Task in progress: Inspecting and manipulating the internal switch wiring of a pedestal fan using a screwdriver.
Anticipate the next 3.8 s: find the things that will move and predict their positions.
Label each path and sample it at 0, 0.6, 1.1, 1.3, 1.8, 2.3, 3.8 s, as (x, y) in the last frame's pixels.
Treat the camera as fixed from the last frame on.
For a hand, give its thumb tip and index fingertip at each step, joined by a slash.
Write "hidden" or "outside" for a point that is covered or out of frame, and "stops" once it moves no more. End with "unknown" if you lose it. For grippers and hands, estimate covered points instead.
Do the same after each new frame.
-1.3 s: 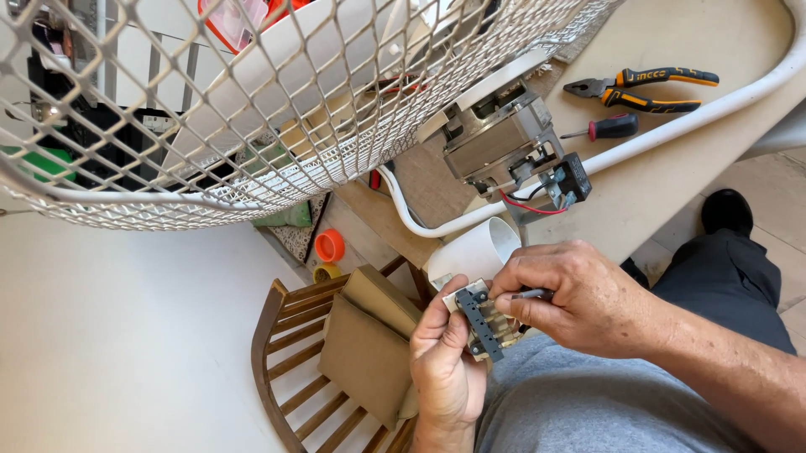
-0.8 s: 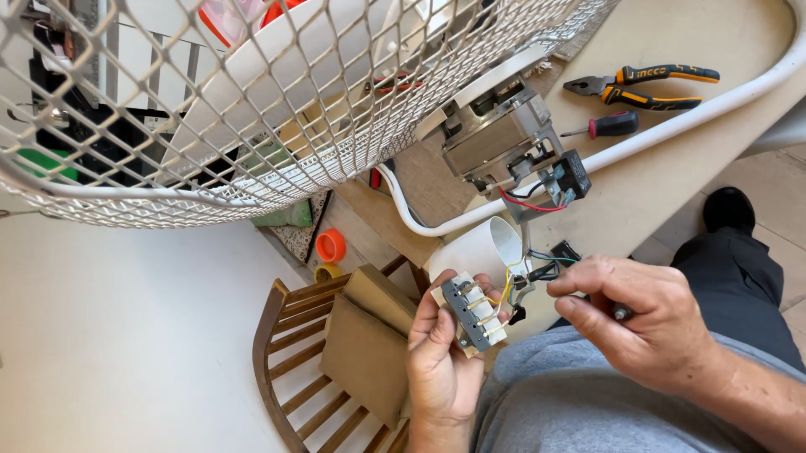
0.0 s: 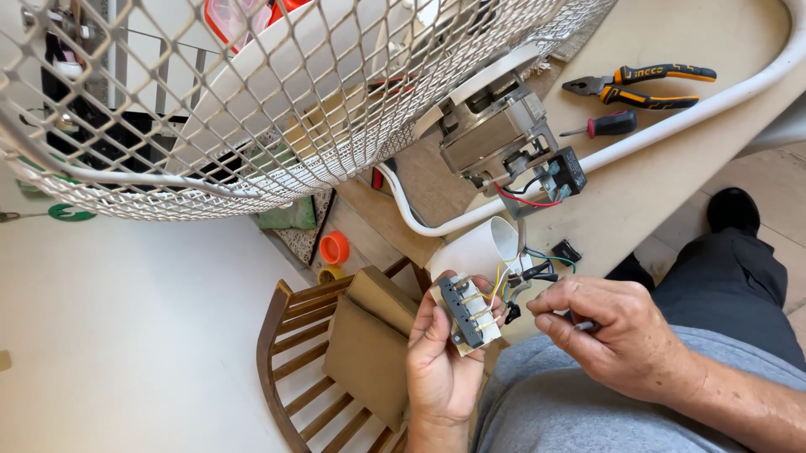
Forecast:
white and gray fan switch assembly with wires: (467, 312) (466, 311) (470, 311) (473, 311) (477, 310) (485, 311) (469, 297)
slim gray metal screwdriver: (573, 322) (570, 320) (565, 315) (565, 316) (558, 314) (563, 328) hidden
left hand: (440, 309)/(452, 278) (439, 306)/(456, 275) (443, 309)/(455, 270) (449, 311)/(454, 271) (457, 314)/(459, 273) (461, 311)/(468, 272) (471, 290)/(460, 261)
right hand: (537, 317)/(534, 314) (535, 316)/(531, 311) (531, 314)/(525, 304) (530, 314)/(523, 304) (520, 313)/(516, 306) (514, 330)/(520, 318) (600, 235)/(583, 228)

